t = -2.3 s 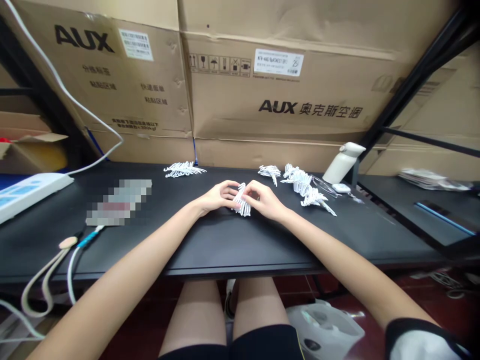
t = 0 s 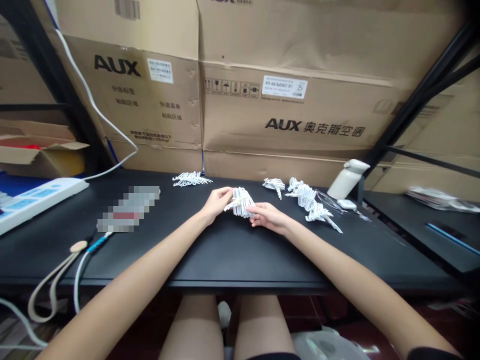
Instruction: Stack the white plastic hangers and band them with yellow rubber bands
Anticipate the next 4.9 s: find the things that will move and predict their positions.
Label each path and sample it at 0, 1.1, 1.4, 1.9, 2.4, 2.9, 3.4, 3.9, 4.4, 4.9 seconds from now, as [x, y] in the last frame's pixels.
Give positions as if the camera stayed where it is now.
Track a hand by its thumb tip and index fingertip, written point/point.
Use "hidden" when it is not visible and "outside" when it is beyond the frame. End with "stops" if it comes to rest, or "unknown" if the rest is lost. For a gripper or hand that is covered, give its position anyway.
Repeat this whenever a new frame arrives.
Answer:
banded bundle of white hangers: [241, 202] [261, 184] [281, 187] [285, 195] stops
loose pile of white hangers: [191, 179] [191, 179] [191, 179] [191, 179] [191, 179] [191, 179] [193, 179] [199, 181] [218, 192] [219, 195]
left hand: [238, 188]/[239, 193] [239, 185]/[243, 188] [235, 184]/[239, 190] [237, 185]/[240, 192] [240, 190]/[241, 196] [237, 196]/[237, 198] [202, 172]/[201, 170] [206, 177]/[201, 176] [226, 193]/[225, 182] [227, 201]/[228, 190]
right hand: [246, 210]/[247, 212] [266, 190]/[266, 184] [292, 179]/[294, 188] [291, 191]/[291, 189] [288, 186]/[295, 190] [269, 208]/[267, 210] [267, 207]/[264, 209] [265, 208]/[264, 210] [236, 202]/[234, 202] [238, 199]/[237, 202]

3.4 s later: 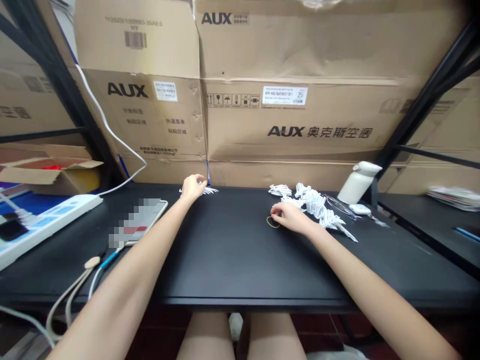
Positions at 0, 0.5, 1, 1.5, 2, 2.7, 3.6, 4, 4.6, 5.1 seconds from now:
loose pile of white hangers: [199, 189] [206, 191] [224, 202] [225, 205] [227, 206] [222, 207] stops
small stack of white hangers: hidden hidden hidden [236, 203] [241, 202] [231, 192] [224, 192] [228, 196] [225, 203] [229, 202]
left hand: [208, 182]/[207, 180] [212, 187]/[207, 186] [232, 203]/[231, 191] [233, 210]/[234, 199] [234, 213]/[233, 202] [233, 189]/[232, 185] [227, 193]/[225, 189] [231, 198]/[230, 193] [233, 204]/[231, 196] [231, 201]/[229, 194]
right hand: [275, 216]/[272, 218] [272, 217]/[272, 218] [243, 211]/[241, 211] [245, 208]/[244, 211] [253, 204]/[252, 206] [243, 199]/[240, 202] [245, 211]/[241, 211] [259, 205]/[252, 205] [252, 198]/[248, 194] [244, 205]/[242, 200]

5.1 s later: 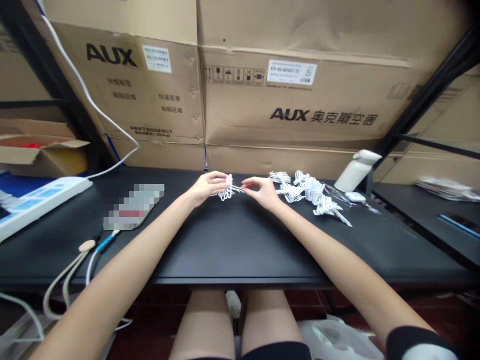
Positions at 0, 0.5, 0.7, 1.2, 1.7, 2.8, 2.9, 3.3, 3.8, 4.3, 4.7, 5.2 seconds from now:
small stack of white hangers: [228, 187] [227, 186] [227, 187] [228, 188] [234, 192] [212, 177] [214, 179] [219, 182] [229, 198] stops
left hand: [231, 186]/[228, 179] [230, 179]/[229, 177] [231, 182]/[231, 178] [233, 182]/[234, 177] [236, 182]/[239, 182] [212, 168]/[216, 180] [213, 169]/[217, 181] [219, 172]/[222, 184] [232, 182]/[236, 191] stops
right hand: [243, 190]/[241, 185] [242, 189]/[244, 182] [241, 192]/[242, 185] [238, 193]/[238, 191] [232, 198]/[232, 199] [227, 211]/[227, 189] [231, 205]/[230, 189] [246, 194]/[242, 192] stops

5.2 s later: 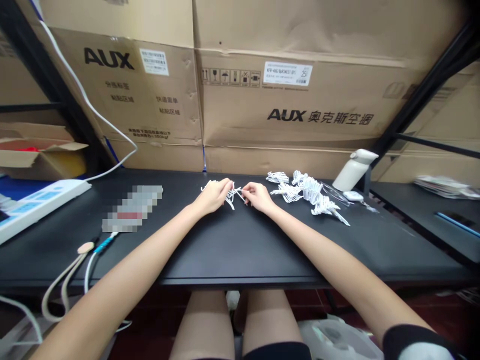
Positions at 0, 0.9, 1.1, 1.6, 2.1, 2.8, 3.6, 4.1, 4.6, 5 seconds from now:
small stack of white hangers: [229, 199] [229, 200] [227, 201] [227, 195] [228, 194] [232, 205] [230, 206] [230, 205] [227, 203] [219, 200]
single white plastic hanger: [238, 191] [238, 194] [239, 195] [236, 181] [229, 189] hidden hidden hidden hidden hidden
left hand: [232, 184]/[233, 192] [233, 186]/[234, 196] [232, 186]/[232, 196] [223, 175]/[226, 185] [228, 177]/[229, 187] [236, 184]/[234, 197] [233, 204]/[237, 198] [235, 201]/[238, 197] [234, 197]/[238, 191] [225, 189]/[227, 184]
right hand: [242, 192]/[243, 195] [241, 201]/[241, 201] [246, 200]/[248, 201] [241, 186]/[245, 189] [231, 195]/[236, 198] [226, 206]/[228, 213] [236, 211]/[237, 214] [235, 210]/[237, 214] [231, 206]/[234, 211] [240, 197]/[240, 196]

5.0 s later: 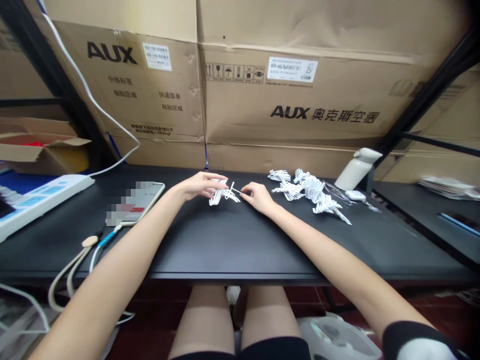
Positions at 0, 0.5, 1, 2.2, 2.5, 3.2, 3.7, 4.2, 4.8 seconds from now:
single white plastic hanger: [232, 189] [242, 180] [230, 186] hidden hidden hidden hidden hidden hidden
left hand: [227, 186]/[229, 180] [230, 189]/[230, 184] [229, 184]/[227, 179] [232, 181]/[229, 181] [232, 185]/[231, 181] [235, 192]/[235, 190] [219, 184]/[220, 186] [220, 187]/[220, 188] [225, 189]/[226, 189]
right hand: [242, 194]/[242, 193] [256, 184]/[253, 185] [241, 192]/[241, 193] [243, 189]/[245, 185] [242, 196]/[240, 192] [233, 200]/[234, 204] [232, 194]/[230, 187] [246, 192]/[243, 194] [242, 190]/[238, 190]

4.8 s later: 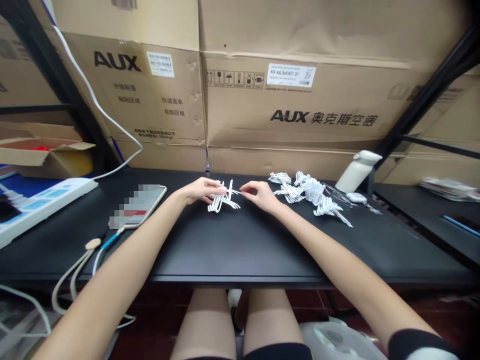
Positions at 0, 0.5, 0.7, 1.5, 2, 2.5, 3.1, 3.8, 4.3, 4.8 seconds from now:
small stack of white hangers: [220, 201] [222, 197] [223, 197] [228, 203] stops
left hand: [226, 192]/[227, 192] [227, 188]/[226, 187] [228, 188]/[227, 188] [235, 195]/[234, 193] [237, 190]/[237, 189] [238, 190]/[237, 198] [238, 189]/[239, 191] [239, 190]/[238, 189] [241, 193]/[241, 190] [241, 189]/[238, 187]
right hand: [242, 193]/[239, 193] [239, 196]/[239, 193] [239, 198]/[238, 196] [233, 201]/[229, 206] [233, 200]/[231, 208] [232, 202]/[232, 211] stops

